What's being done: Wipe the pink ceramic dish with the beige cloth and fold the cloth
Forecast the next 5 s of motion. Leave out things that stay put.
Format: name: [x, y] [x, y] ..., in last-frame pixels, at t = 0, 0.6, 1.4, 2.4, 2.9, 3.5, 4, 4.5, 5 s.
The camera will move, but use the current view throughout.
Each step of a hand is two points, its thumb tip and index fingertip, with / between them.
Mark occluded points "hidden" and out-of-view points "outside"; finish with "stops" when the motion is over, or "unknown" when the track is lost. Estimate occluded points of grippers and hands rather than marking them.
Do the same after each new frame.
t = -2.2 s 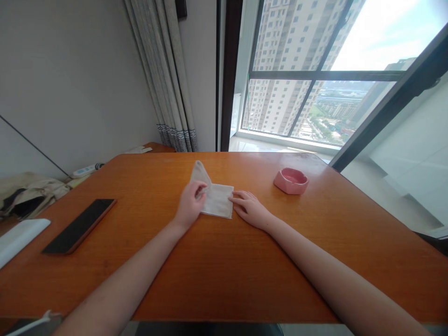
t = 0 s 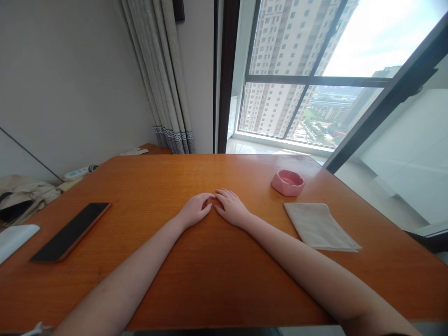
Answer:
pink ceramic dish: [288, 183] [288, 183] [291, 180] [176, 173] [155, 181] stops
beige cloth: [318, 227] [318, 227] [318, 227] [318, 227] [318, 227] [292, 228] [231, 219] [125, 227] [121, 230]
left hand: [211, 205]/[216, 200] [219, 203]/[221, 203] [219, 202]/[222, 202] [183, 189]/[178, 184] [162, 193]/[157, 184] [211, 202]/[219, 190] [236, 240]/[248, 228] [126, 245]/[140, 227] [216, 214]/[223, 208]
right hand: [215, 206]/[213, 195] [223, 202]/[217, 198] [273, 181]/[280, 174] [237, 196]/[232, 192] [252, 187]/[249, 186] [272, 210]/[272, 210] [247, 191]/[243, 187] [242, 196]/[237, 197] [237, 195]/[234, 193]

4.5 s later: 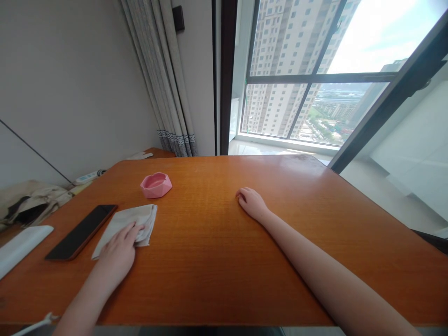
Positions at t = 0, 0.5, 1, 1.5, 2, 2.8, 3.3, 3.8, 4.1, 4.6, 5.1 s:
pink ceramic dish: [156, 185] [156, 185] [156, 185] [156, 185] [159, 181] [230, 198] [228, 200] [228, 200] [228, 200] [229, 199] [224, 196]
beige cloth: [130, 227] [125, 229] [125, 229] [125, 229] [125, 229] [125, 229] [134, 226] [138, 221] [186, 186] [239, 173] [232, 200]
left hand: [130, 244]/[144, 227] [215, 215]/[222, 208] [225, 204]/[226, 207] [211, 194]/[216, 192] [174, 185]/[168, 182] [233, 215]/[234, 209] [126, 208]/[126, 208] [134, 219]/[130, 217] [182, 185]/[184, 178] [222, 193]/[218, 186] [219, 195]/[217, 185]
right hand: [241, 197]/[237, 198] [237, 196]/[233, 194] [227, 201]/[228, 204] [228, 201]/[227, 201] [236, 189]/[230, 192] [237, 188]/[232, 185] [237, 184]/[231, 186] [237, 183]/[232, 185] [236, 174]/[228, 170] [243, 180]/[235, 178] [232, 209]/[228, 210]

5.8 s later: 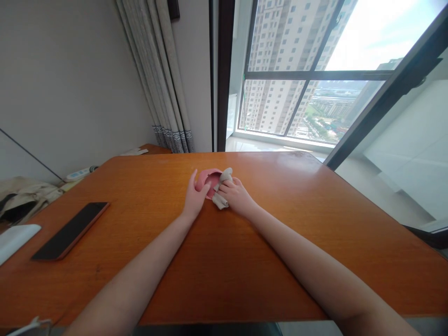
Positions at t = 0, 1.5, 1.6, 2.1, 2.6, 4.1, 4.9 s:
beige cloth: [223, 189] [220, 201] [219, 199] [222, 196] [222, 195] [223, 200] [221, 204]

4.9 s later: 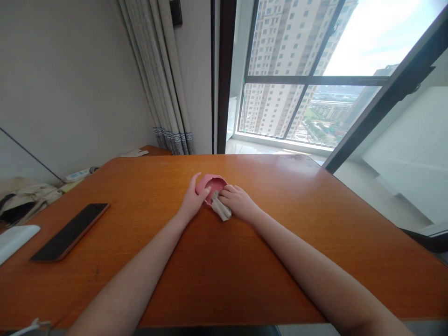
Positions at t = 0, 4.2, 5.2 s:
beige cloth: [221, 206] [220, 209] [226, 198]
right hand: [221, 201]/[220, 201] [219, 204]/[214, 203] [220, 192]/[216, 188]

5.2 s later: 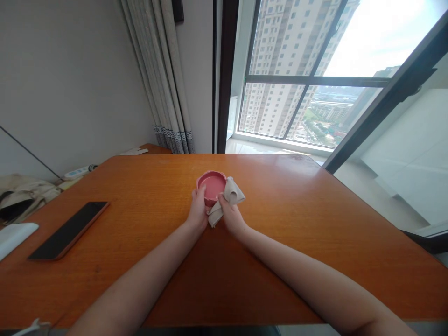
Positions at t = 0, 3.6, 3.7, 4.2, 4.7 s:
beige cloth: [227, 198] [235, 189] stops
right hand: [222, 192]/[218, 188] [227, 188]/[225, 186] [228, 187]/[226, 185] stops

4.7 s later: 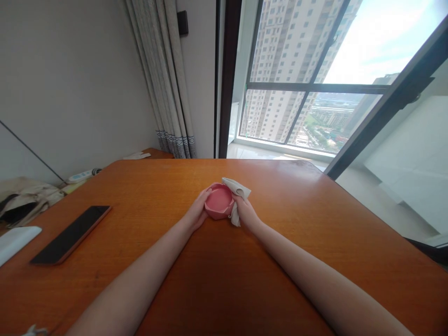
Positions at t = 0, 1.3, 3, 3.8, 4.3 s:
pink ceramic dish: [219, 201] [208, 189] [211, 192] [224, 199] [279, 185]
beige cloth: [237, 196] [227, 205] [227, 207] [217, 226] [217, 226]
left hand: [213, 189]/[217, 185] [198, 187]/[201, 183] [202, 190]/[202, 187] [213, 191]/[211, 186] [212, 190]/[221, 197]
right hand: [232, 191]/[228, 189] [231, 191]/[223, 190] [227, 195]/[226, 191] [231, 192]/[232, 183] [291, 178]/[287, 179]

